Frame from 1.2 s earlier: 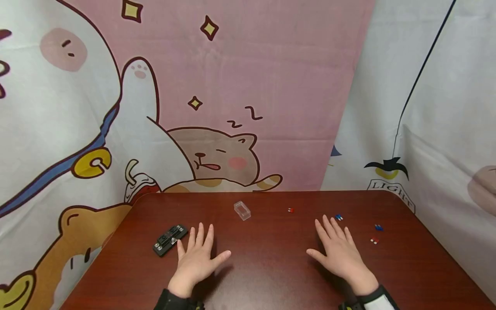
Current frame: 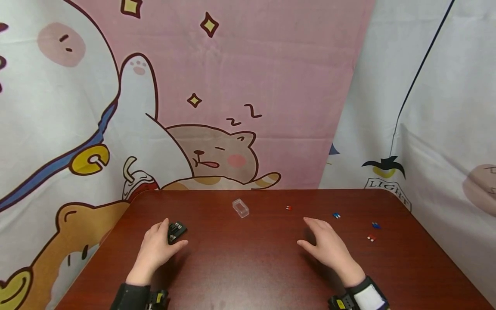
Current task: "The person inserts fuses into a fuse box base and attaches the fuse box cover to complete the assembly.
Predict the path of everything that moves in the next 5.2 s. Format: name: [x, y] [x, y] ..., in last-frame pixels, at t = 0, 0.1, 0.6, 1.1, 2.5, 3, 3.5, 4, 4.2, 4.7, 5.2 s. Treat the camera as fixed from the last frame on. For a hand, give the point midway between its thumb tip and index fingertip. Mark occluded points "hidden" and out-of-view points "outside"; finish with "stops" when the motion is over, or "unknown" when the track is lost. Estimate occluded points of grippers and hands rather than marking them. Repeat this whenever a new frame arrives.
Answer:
black fuse box base: [174, 233] [174, 233] [174, 233] [170, 235] [180, 233] [210, 230] [238, 236] [256, 243] [261, 242] [270, 241] [272, 241]
left hand: [173, 234] [172, 233] [166, 237] [161, 244] [172, 243] [202, 239] [230, 245] [246, 251] [251, 249] [261, 246] [264, 246]
right hand: [302, 232] [299, 232] [287, 233] [277, 238] [264, 237] [260, 238] [254, 239] [261, 245] [266, 246] [276, 246] [278, 246]

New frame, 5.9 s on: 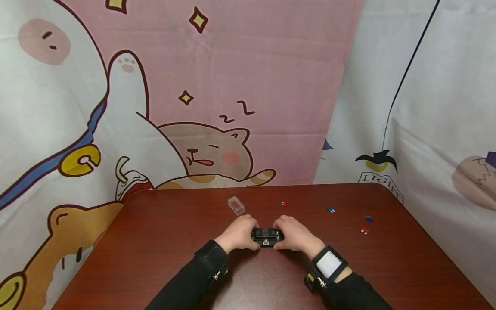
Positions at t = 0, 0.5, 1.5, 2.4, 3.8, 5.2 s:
small red blade fuse: [365, 231] [365, 231] [365, 231] hidden [365, 230] [330, 221]
right hand: [273, 243] [274, 243] [319, 232] [364, 226] [369, 233] [332, 224]

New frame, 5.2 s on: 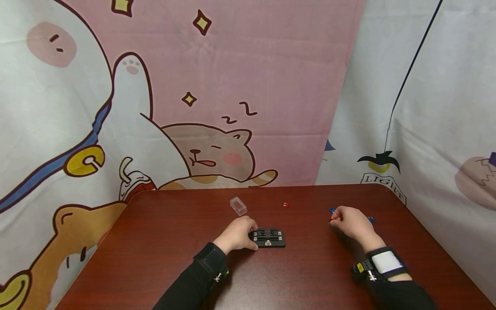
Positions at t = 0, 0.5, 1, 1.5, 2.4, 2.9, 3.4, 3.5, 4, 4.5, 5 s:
small red blade fuse: [332, 221] [308, 219] [291, 218] [277, 220] [261, 226] stops
right hand: [335, 224] [309, 222] [290, 222] [276, 223] [261, 229] stops

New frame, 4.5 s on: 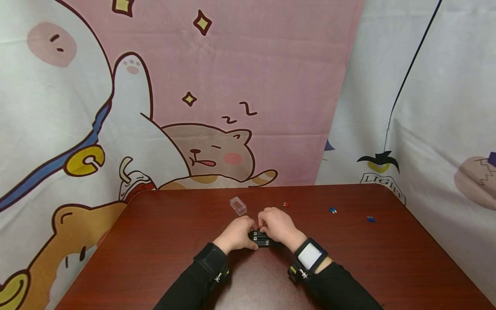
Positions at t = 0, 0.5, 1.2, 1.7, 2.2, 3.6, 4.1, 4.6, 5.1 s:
right hand: [260, 231] [260, 232] [260, 232] [261, 232] [279, 226] [341, 222] [365, 217] [372, 219] [373, 222]

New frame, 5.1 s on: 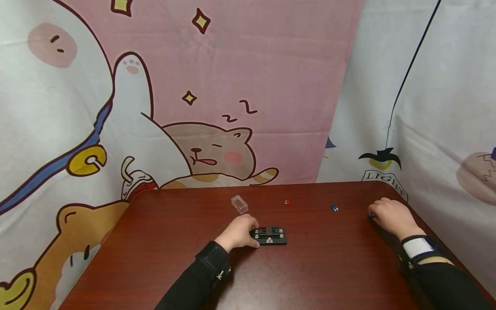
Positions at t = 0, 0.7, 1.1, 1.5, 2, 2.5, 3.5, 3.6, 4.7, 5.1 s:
small blue blade fuse: [372, 216] [372, 217] [371, 216] [371, 216] [370, 215] [360, 210] [321, 209] [317, 210] [285, 217] [277, 221]
right hand: [375, 220] [375, 220] [376, 220] [375, 220] [374, 218] [363, 212] [324, 211] [320, 211] [287, 220] [278, 222]

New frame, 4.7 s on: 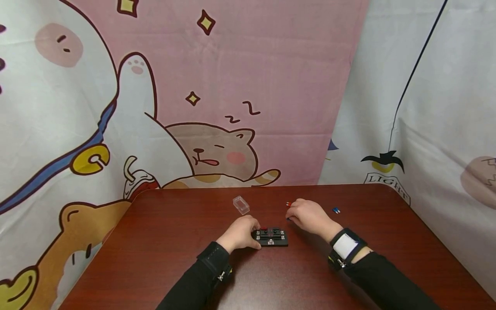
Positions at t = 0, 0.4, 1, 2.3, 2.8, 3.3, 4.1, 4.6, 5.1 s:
small blue blade fuse: [288, 219] [279, 222] [275, 225] [275, 227] stops
right hand: [288, 221] [280, 223] [276, 226] [274, 228] [274, 229] [274, 230] [274, 230] [280, 228] [303, 221]

